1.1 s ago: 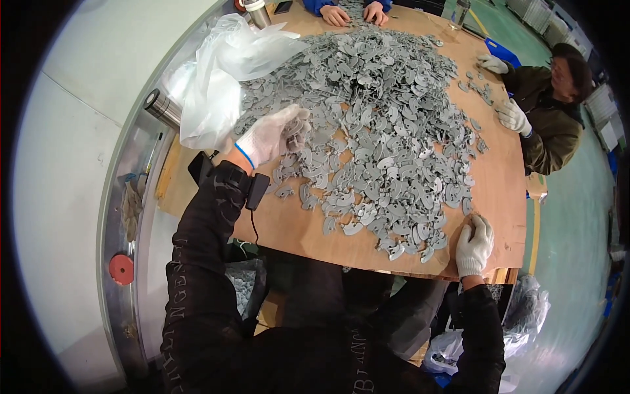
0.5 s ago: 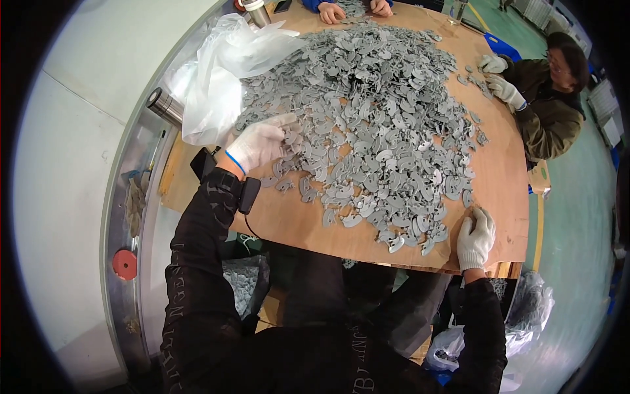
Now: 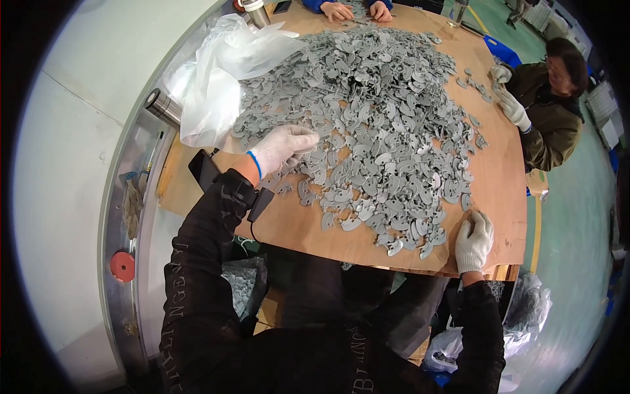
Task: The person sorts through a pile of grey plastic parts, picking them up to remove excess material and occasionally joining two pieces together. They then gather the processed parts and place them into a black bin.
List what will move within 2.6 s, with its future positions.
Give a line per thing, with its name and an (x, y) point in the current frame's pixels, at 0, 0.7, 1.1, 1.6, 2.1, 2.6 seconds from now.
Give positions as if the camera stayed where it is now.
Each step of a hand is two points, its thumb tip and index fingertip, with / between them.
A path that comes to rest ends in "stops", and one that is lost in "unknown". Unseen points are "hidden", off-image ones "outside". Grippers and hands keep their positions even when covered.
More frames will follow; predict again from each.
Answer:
small bunch of grey plastic parts: (304, 150) hidden hidden (329, 94) (312, 87) (326, 159)
left hand: (311, 136)/(317, 140) (296, 110)/(292, 108) (325, 91)/(325, 87) (320, 100)/(318, 98) (301, 91)/(300, 89) (326, 157)/(325, 150)

